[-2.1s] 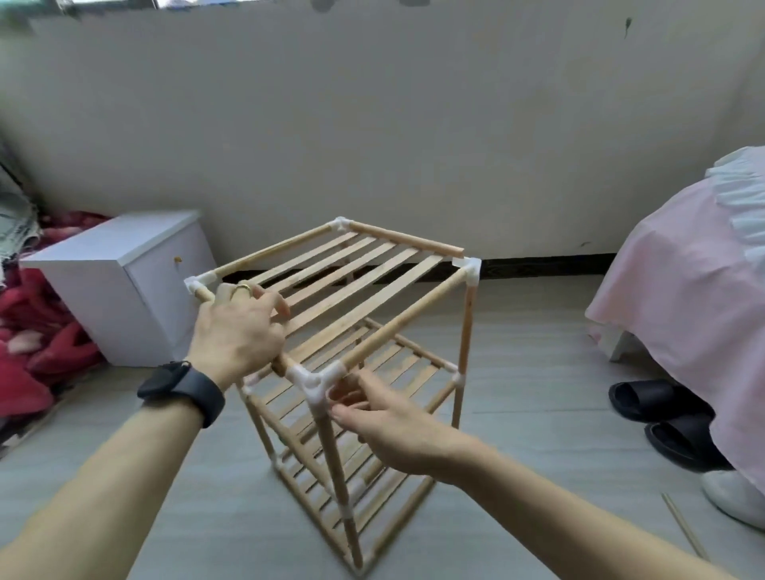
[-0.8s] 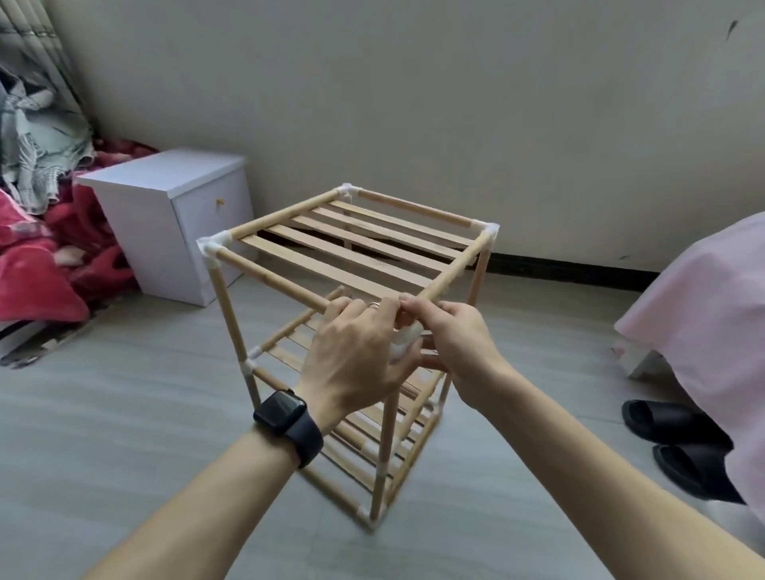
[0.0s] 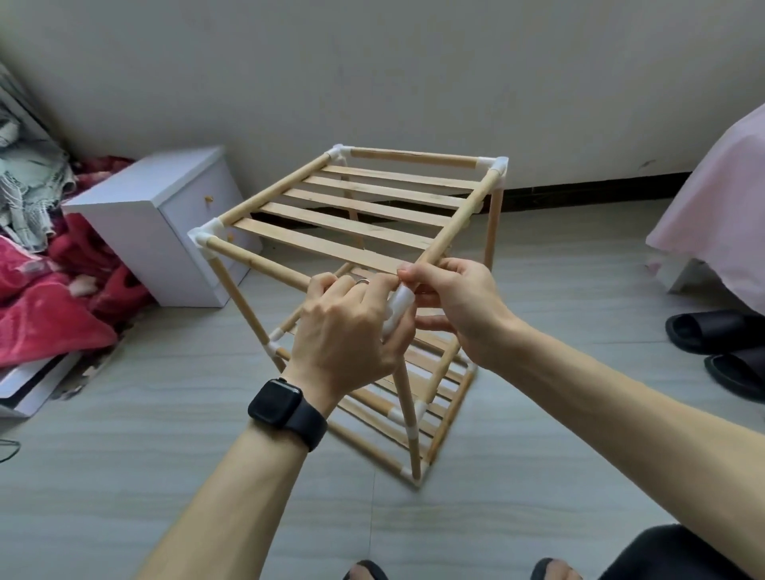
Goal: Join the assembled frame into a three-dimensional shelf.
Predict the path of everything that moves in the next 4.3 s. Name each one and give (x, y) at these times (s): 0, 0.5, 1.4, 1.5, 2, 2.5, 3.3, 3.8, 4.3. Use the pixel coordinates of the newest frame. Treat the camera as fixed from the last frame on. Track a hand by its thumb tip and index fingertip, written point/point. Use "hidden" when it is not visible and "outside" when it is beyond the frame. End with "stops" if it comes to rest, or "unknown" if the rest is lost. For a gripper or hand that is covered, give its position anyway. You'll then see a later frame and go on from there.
wooden slatted shelf: (365, 287) (367, 281) (387, 281) (388, 281) (409, 308) stops
left hand: (408, 301)/(389, 286) (419, 296)/(397, 301) (436, 285)/(415, 288) (438, 285)/(412, 289) (407, 305)/(384, 226) (347, 278)/(335, 250) (329, 265)/(332, 243) (313, 239)/(291, 211) (298, 242)/(297, 255)
right hand: (401, 266)/(401, 276) (404, 271)/(411, 274) (419, 262)/(424, 276) (420, 260)/(424, 278) (517, 211)/(531, 205) (498, 281)/(483, 236) (498, 253)/(493, 233) (525, 205)/(518, 188) (533, 201)/(513, 232)

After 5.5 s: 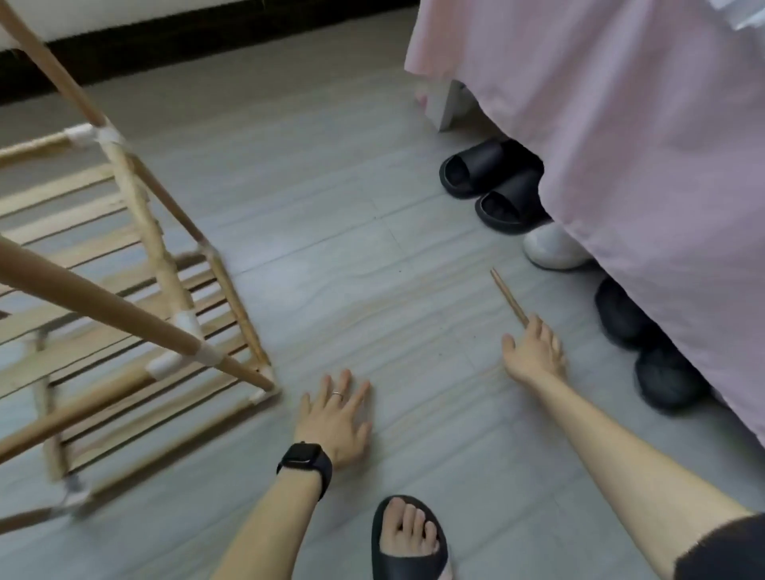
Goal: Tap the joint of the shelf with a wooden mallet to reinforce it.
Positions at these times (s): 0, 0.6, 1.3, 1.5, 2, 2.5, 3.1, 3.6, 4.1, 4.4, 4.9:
wooden slatted shelf: (119, 311) (119, 311) outside outside outside outside outside outside (16, 252) (11, 246) (5, 245)
wooden mallet (handle): (514, 303) (426, 359) hidden hidden hidden hidden hidden hidden hidden hidden hidden
left hand: (368, 419)/(365, 376) (354, 358)/(365, 389) unknown
right hand: (509, 336)/(538, 318) (382, 347)/(378, 348) unknown

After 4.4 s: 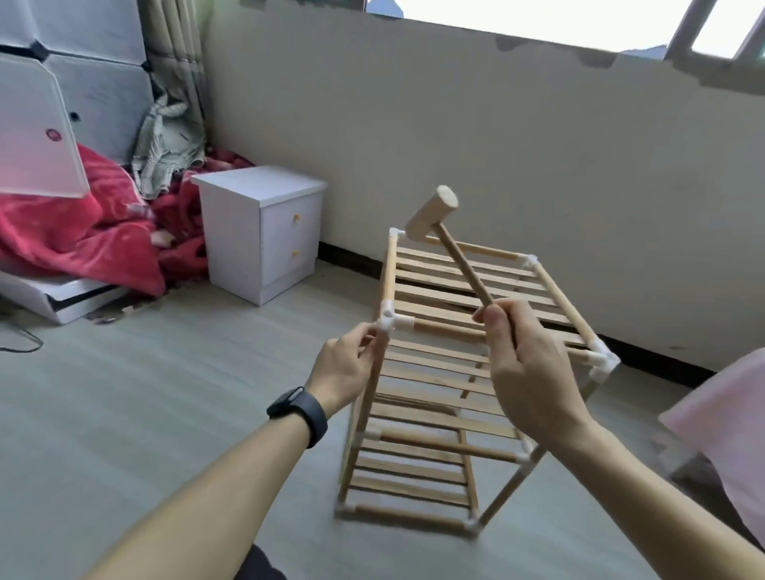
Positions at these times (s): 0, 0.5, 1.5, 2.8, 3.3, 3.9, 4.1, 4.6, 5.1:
wooden slatted shelf: (454, 371) (456, 372) (486, 397) (514, 413) (530, 416) (532, 422) (531, 423) (537, 417) (483, 391)
wooden mallet (handle): (466, 269) (490, 303) (741, 346) (621, 377) (570, 397) (572, 406) (607, 366) (601, 340) (666, 333)
wooden mallet head: (432, 213) (451, 243) (679, 432) (597, 329) (522, 346) (519, 357) (573, 293) (608, 286) (655, 286)
left hand: (386, 331)/(383, 336) (403, 345)/(399, 338) (557, 392)/(539, 375) (468, 360)/(447, 347) (507, 397)/(500, 397) (497, 401)/(492, 394) (494, 401)/(491, 397) (477, 344)/(498, 328) (559, 399)/(532, 386)
right hand: (486, 313)/(472, 324) (505, 341)/(490, 355) (761, 272)/(745, 310) (623, 408)/(598, 397) (594, 418)/(593, 465) (592, 421)/(599, 458) (606, 405)/(600, 437) (598, 366)/(569, 384) (680, 345)/(662, 338)

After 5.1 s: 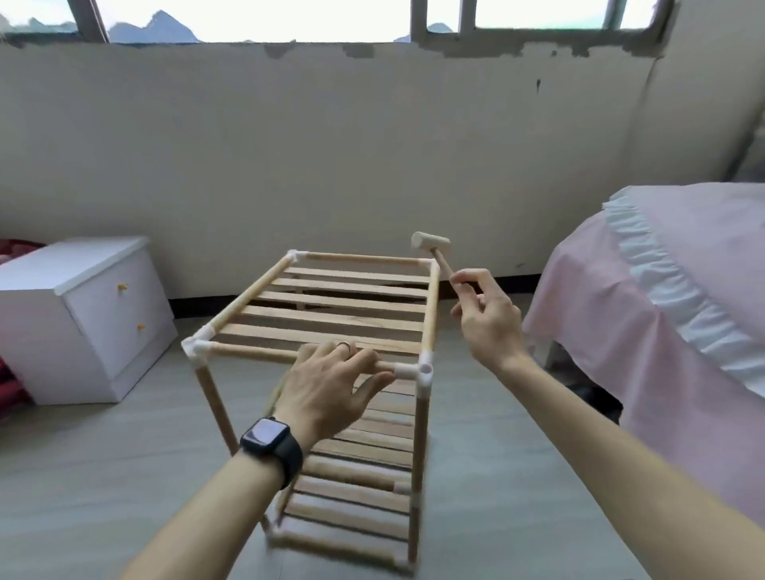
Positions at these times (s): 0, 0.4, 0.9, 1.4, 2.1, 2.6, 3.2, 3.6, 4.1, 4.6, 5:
wooden slatted shelf: (335, 395) (329, 397) (327, 398) (320, 401) (343, 394) (328, 402) (329, 400) (336, 393) (338, 388) (340, 370) (355, 379)
wooden mallet (handle): (452, 277) (509, 263) (491, 250) (437, 262) (295, 389) (329, 279) (291, 352) (308, 354) (321, 364) (412, 441) (498, 507)
wooden mallet head: (430, 242) (494, 350) (454, 315) (373, 282) (235, 387) (287, 218) (231, 340) (300, 344) (300, 344) (300, 344) (328, 369)
left hand: (390, 373)/(377, 368) (438, 345)/(416, 350) (428, 349)/(409, 352) (311, 371)/(284, 320) (274, 402)/(279, 416) (273, 406)/(274, 401) (273, 407)/(274, 411) (278, 410)/(273, 402) (259, 378)/(259, 377) (275, 414)/(256, 419) (433, 566)/(423, 533)
right hand: (464, 282)/(451, 282) (511, 218)/(495, 256) (472, 215)/(484, 256) (442, 230)/(419, 265) (326, 376)/(334, 404) (343, 322)/(338, 352) (321, 358)/(330, 385) (329, 362)/(333, 388) (344, 372)/(344, 397) (419, 435)/(432, 455) (501, 518)/(513, 516)

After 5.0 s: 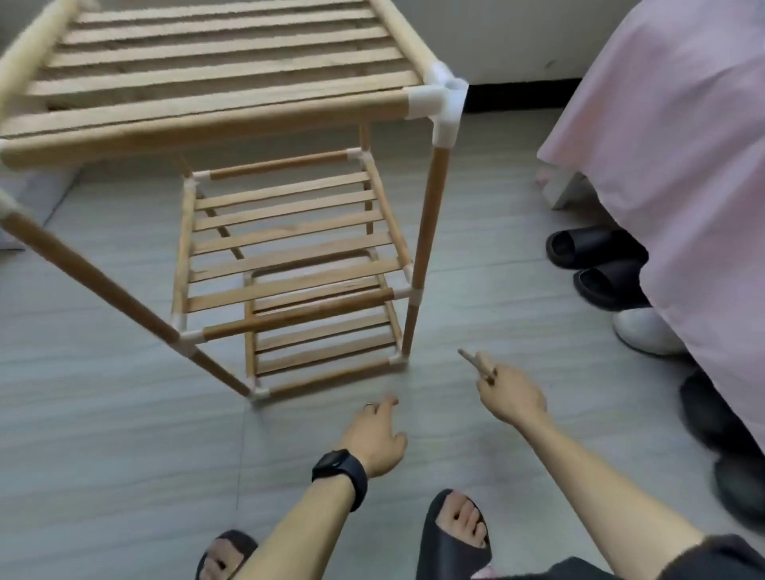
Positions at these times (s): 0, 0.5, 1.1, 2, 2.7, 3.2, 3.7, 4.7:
wooden slatted shelf: (263, 203) (263, 203) (263, 203) (263, 203) (263, 203) (277, 233) (246, 231) (73, 254)
wooden mallet (handle): (480, 366) (477, 367) (432, 358) (239, 263) outside outside outside outside
wooden mallet head: (83, 213) (218, 299) (340, 377) hidden hidden outside outside hidden
left hand: (402, 428)/(394, 393) (396, 428)/(384, 415) (352, 281)/(379, 303) (60, 134)/(172, 172) outside (38, 216)/(82, 222) (49, 225)/(77, 222) outside
right hand: (482, 378)/(495, 373) (468, 378)/(469, 384) (456, 363)/(437, 377) (279, 271)/(276, 300) outside unknown

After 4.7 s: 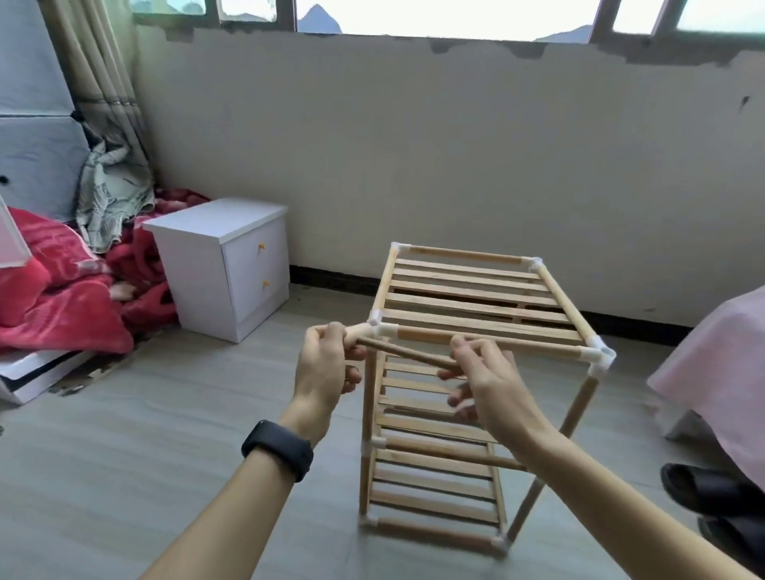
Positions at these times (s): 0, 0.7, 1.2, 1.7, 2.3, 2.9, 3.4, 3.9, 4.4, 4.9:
wooden slatted shelf: (460, 389) (460, 384) (452, 387) (464, 384) (466, 387) (412, 437) (419, 447) (416, 442) (417, 435) (416, 434)
wooden mallet (handle): (412, 354) (443, 330) (419, 279) (424, 336) (495, 257) (592, 473) (689, 505) (680, 478) (644, 552) (665, 544)
wooden mallet head: (357, 336) (396, 306) (365, 244) (380, 306) (483, 201) (596, 427) (641, 444) (632, 518) (588, 483) (613, 483)
left hand: (334, 326)/(347, 330) (380, 358)/(374, 346) (370, 358)/(372, 355) (370, 359)/(373, 357) (377, 361)/(379, 362) (491, 474)/(487, 458) (522, 521)/(496, 522) (508, 508)/(489, 525) (512, 490)/(496, 504) (514, 489)/(497, 504)
right hand: (456, 337)/(442, 364) (466, 344)/(473, 374) (444, 290)/(453, 330) (439, 352)/(457, 389) (506, 291)/(486, 320) (590, 493)/(557, 504) (695, 518)/(689, 508) (703, 435)/(670, 439) outside/(661, 568) outside

